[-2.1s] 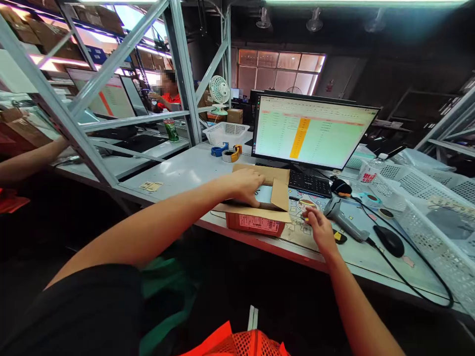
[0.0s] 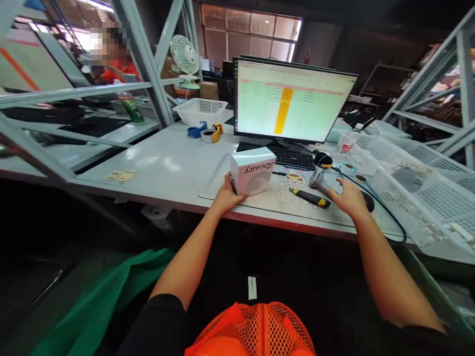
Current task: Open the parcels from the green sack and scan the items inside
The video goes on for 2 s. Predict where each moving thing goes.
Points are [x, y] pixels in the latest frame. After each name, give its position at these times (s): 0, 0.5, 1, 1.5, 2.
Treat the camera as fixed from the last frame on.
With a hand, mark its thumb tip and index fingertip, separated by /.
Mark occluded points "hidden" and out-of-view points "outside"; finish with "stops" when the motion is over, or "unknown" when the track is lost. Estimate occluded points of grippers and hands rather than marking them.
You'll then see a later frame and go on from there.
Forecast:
white Sbeauty product box: [253, 171] [272, 195] [273, 197] [242, 176] [246, 176]
grey barcode scanner: [324, 181] [322, 177] [322, 179] [322, 181] [331, 190]
left hand: [248, 194]/[233, 172] [249, 201]/[253, 181] [259, 213]/[252, 180] [236, 178]/[221, 169] [240, 181]/[228, 175]
right hand: [329, 190]/[336, 181] [320, 184]/[325, 182] unknown

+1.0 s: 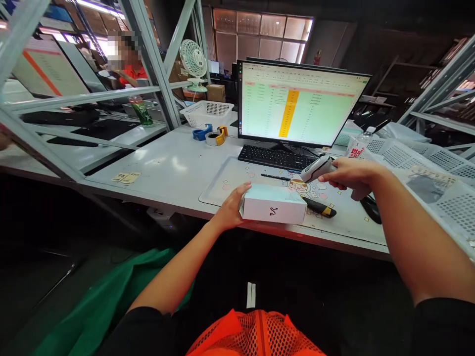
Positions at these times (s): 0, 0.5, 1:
white Sbeauty product box: [273, 205] [242, 182] [247, 181]
grey barcode scanner: [327, 185] [327, 188] [336, 198]
left hand: [257, 221]/[252, 187] [235, 184]/[221, 174] [239, 187]/[228, 180]

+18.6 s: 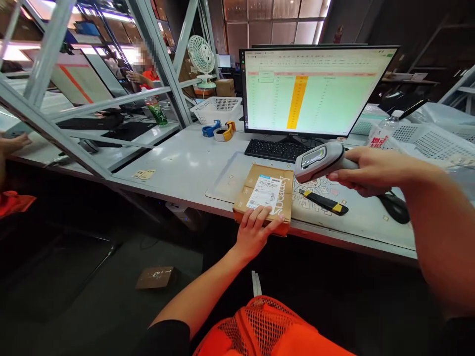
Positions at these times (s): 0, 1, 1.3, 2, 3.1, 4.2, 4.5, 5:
black and yellow utility knife: [324, 202] [324, 202] [324, 202] [324, 202] [284, 190] [277, 210] [305, 186] [303, 176]
brown parcel with yellow tape: [265, 198] [243, 177] [245, 176] [246, 178] [232, 170] [230, 176] [215, 168] [250, 183]
left hand: [264, 225]/[282, 217] [234, 188]/[222, 170] [233, 188]/[219, 168] [232, 188]/[218, 167] [223, 184]/[230, 154] [222, 185]/[227, 157] [213, 189]/[185, 161] [235, 197]/[231, 173]

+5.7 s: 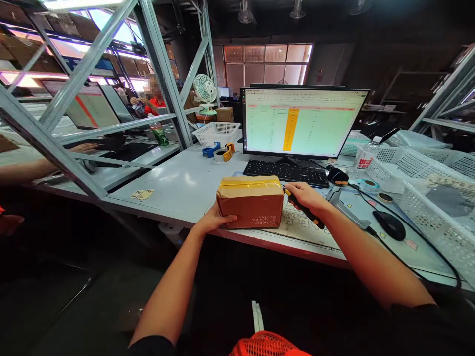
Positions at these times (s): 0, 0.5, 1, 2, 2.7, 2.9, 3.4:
black and yellow utility knife: [304, 209] [299, 180] hidden hidden [303, 224] [303, 224] hidden
brown parcel with yellow tape: [250, 202] [255, 205] [255, 207] [260, 207] [259, 210] [259, 207] [255, 211]
left hand: [238, 216]/[233, 195] [236, 218]/[234, 196] [236, 222]/[237, 203] [276, 209]/[260, 195] [274, 211]/[259, 201] [275, 212]/[258, 202] [261, 207]/[255, 191]
right hand: [282, 185]/[285, 196] [274, 175]/[274, 175] [237, 183]/[237, 184] unknown

